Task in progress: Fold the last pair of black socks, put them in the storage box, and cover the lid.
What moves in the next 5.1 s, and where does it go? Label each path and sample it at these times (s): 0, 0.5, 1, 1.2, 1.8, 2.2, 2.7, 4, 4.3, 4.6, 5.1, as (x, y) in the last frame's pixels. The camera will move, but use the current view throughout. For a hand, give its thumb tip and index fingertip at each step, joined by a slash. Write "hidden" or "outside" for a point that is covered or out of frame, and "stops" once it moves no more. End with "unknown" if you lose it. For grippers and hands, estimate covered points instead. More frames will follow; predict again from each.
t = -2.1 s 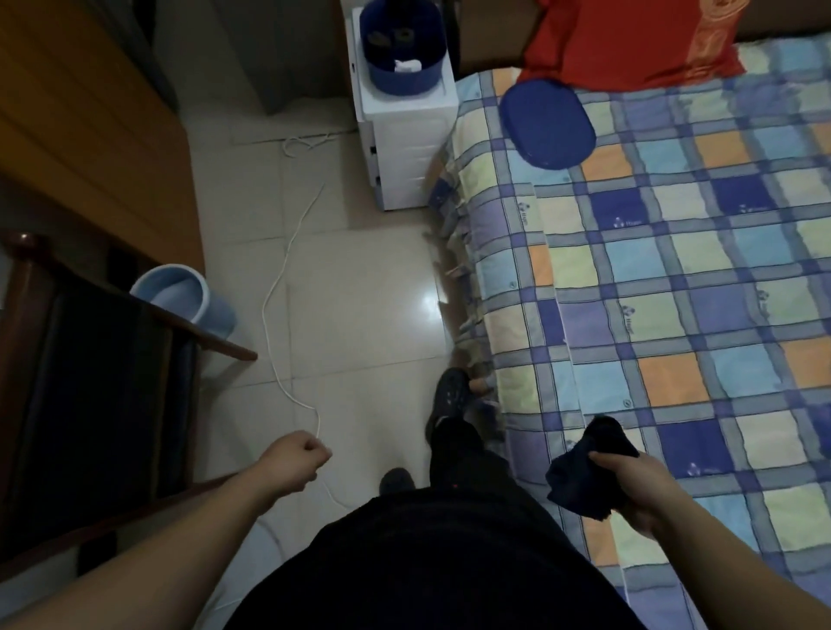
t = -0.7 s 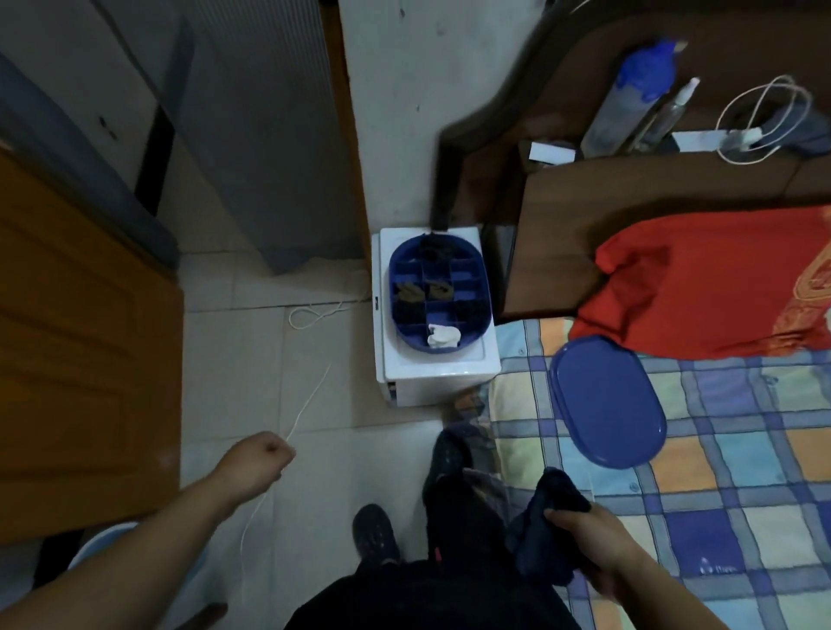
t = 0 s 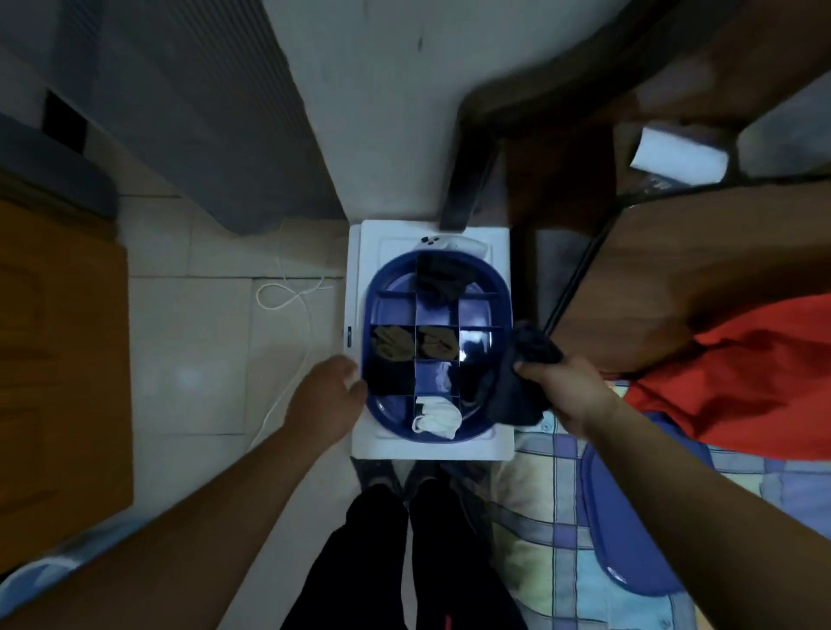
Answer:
folded black socks: (517, 377) (490, 323) (483, 335) (481, 342) (473, 346) (472, 346) (468, 341) (478, 348) stops
left hand: (361, 383)/(357, 374) (370, 320)/(374, 324) (367, 319)/(374, 322) (368, 320)/(374, 323) (368, 320)/(375, 325) (367, 319)/(376, 322) (368, 320)/(377, 323) (360, 473)/(358, 480) (349, 386)/(361, 386) (373, 297)/(376, 291) (370, 289)/(381, 288)
right hand: (513, 368)/(514, 354) (487, 323)/(484, 308) (485, 336)/(481, 315) (494, 344)/(488, 317) (490, 354)/(481, 342) (487, 361)/(490, 349) (486, 356)/(484, 353) (606, 537)/(624, 517) (546, 404)/(550, 382) (466, 314)/(463, 265) (428, 302)/(434, 261)

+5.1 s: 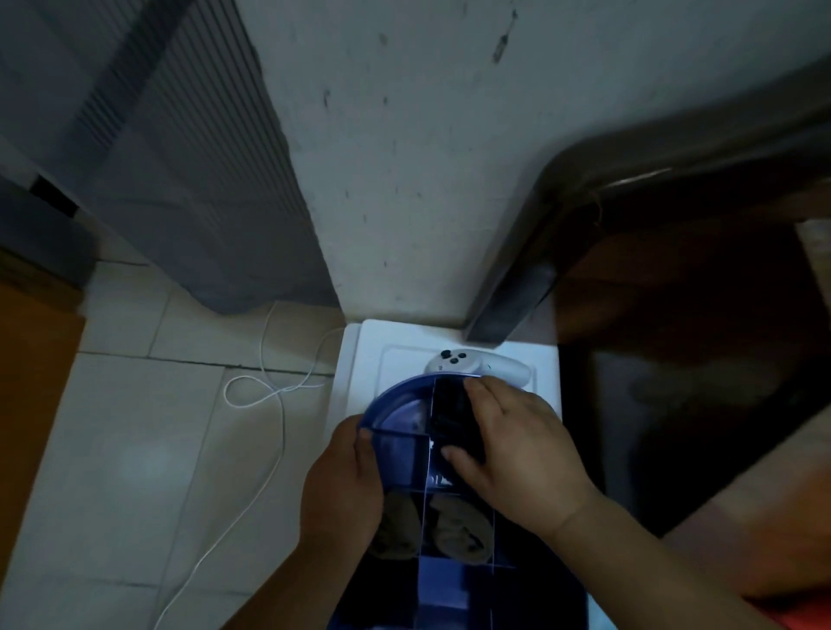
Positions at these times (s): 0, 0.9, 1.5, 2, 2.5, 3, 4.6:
bunched black socks: (456, 416) (445, 426) (449, 428) (445, 429) (460, 415) (451, 411) (463, 412)
left hand: (362, 426)/(379, 423) (360, 426)/(377, 420) (360, 426)/(379, 420) (358, 427)/(378, 423) (360, 427)/(381, 424) (360, 427)/(380, 428) (352, 525)/(338, 532)
right hand: (451, 459)/(463, 391) (456, 419)/(447, 399) (472, 425)/(462, 413) (455, 427)/(449, 408) (474, 443)/(483, 416) (458, 432)/(468, 397) outside

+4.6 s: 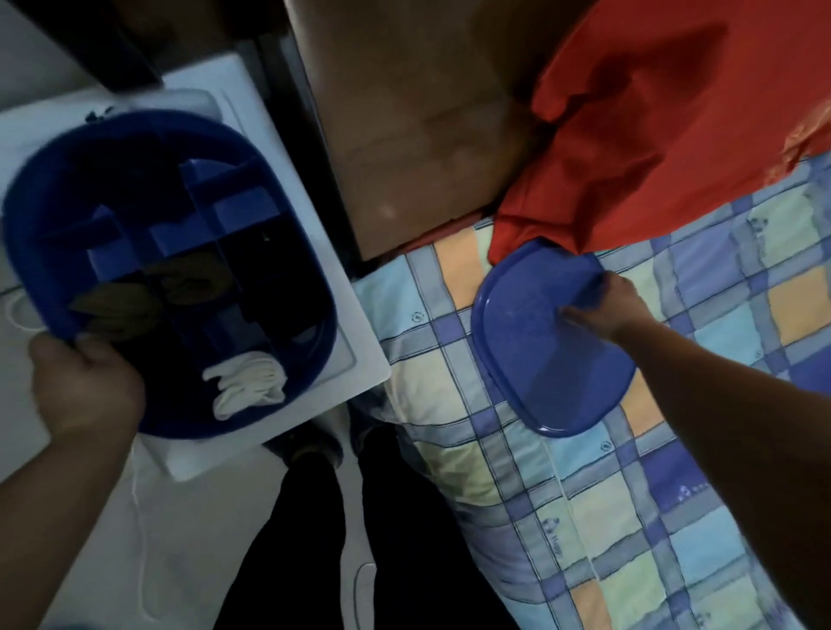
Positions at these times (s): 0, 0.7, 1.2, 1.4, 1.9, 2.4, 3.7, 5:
blue oval plastic lid: (554, 338) (538, 374) (285, 314) (109, 225) outside (116, 303) (144, 277) (175, 282)
left hand: (107, 338)/(115, 352) (78, 344)/(93, 352) (57, 341)/(74, 332) outside outside outside (68, 229)/outside (222, 348)/(174, 279)
right hand: (557, 315)/(597, 286) (548, 316)/(590, 334) (281, 192)/(350, 201) (68, 71)/(209, 104) outside (237, 222)/(253, 137) (189, 207)/(201, 106) (131, 174)/(166, 95)

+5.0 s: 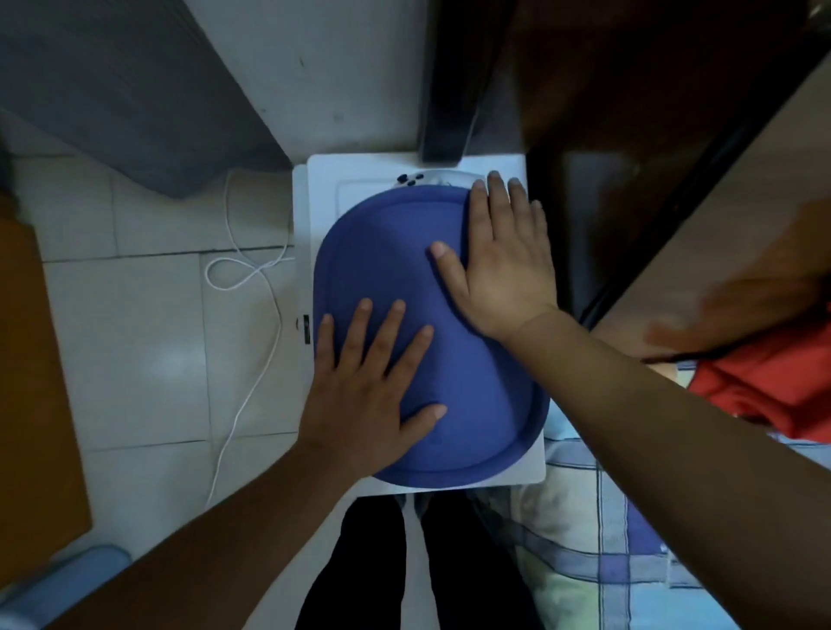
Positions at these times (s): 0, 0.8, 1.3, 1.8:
left hand: (437, 404)/(420, 329) (322, 379)/(308, 378) (322, 386)/(350, 391) (310, 460)/(302, 484)
right hand: (439, 241)/(484, 186) (482, 354)/(531, 307) (543, 375)/(535, 410) (549, 444)/(577, 492)

